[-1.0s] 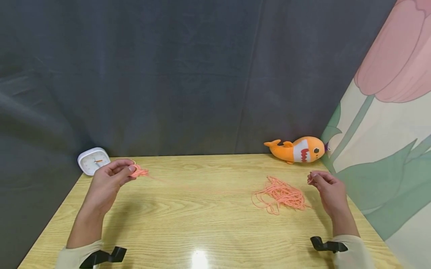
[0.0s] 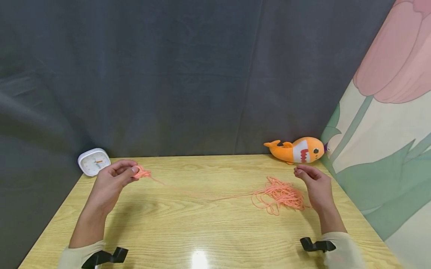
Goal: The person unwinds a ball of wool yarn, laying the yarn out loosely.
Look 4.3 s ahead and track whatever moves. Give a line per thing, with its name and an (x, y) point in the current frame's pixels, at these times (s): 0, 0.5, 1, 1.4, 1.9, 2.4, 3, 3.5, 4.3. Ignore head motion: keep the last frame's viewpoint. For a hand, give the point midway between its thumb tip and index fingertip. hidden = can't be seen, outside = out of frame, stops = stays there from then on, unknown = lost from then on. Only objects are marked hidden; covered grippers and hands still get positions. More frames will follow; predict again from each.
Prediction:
right hand: (301, 168) (257, 164) (219, 167) (193, 175) (176, 182) (174, 188) (202, 179) (220, 175) (253, 164)

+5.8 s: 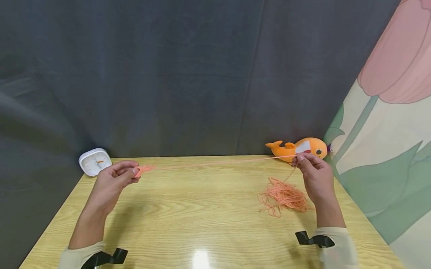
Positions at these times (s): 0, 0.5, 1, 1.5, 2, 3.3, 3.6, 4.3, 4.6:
left hand: (144, 168) (141, 168) (140, 168) (137, 167) (136, 166) (139, 166) stops
right hand: (302, 156) (317, 156) (334, 157) (341, 162) (327, 168) (295, 165) (275, 162) (221, 167) (208, 169)

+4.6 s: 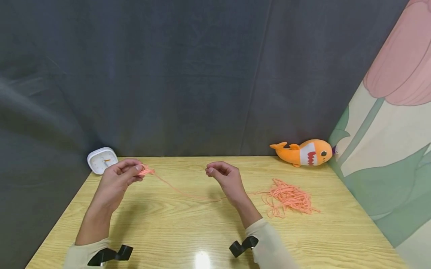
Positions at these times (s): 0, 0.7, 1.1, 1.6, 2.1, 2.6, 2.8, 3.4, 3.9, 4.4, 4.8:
right hand: (213, 169) (177, 183) (173, 189) (191, 182) (221, 171) (240, 166) (246, 166) (262, 161) (274, 157) (285, 153) (303, 150)

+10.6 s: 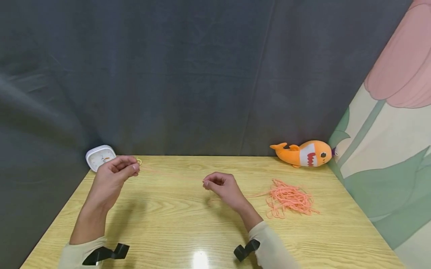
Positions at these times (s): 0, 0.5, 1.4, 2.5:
orange wool yarn: (172, 177) (222, 188) (286, 199) (288, 199)
left hand: (143, 164) (146, 165) (147, 166) (159, 171)
right hand: (209, 183) (225, 181) (251, 172) (315, 180)

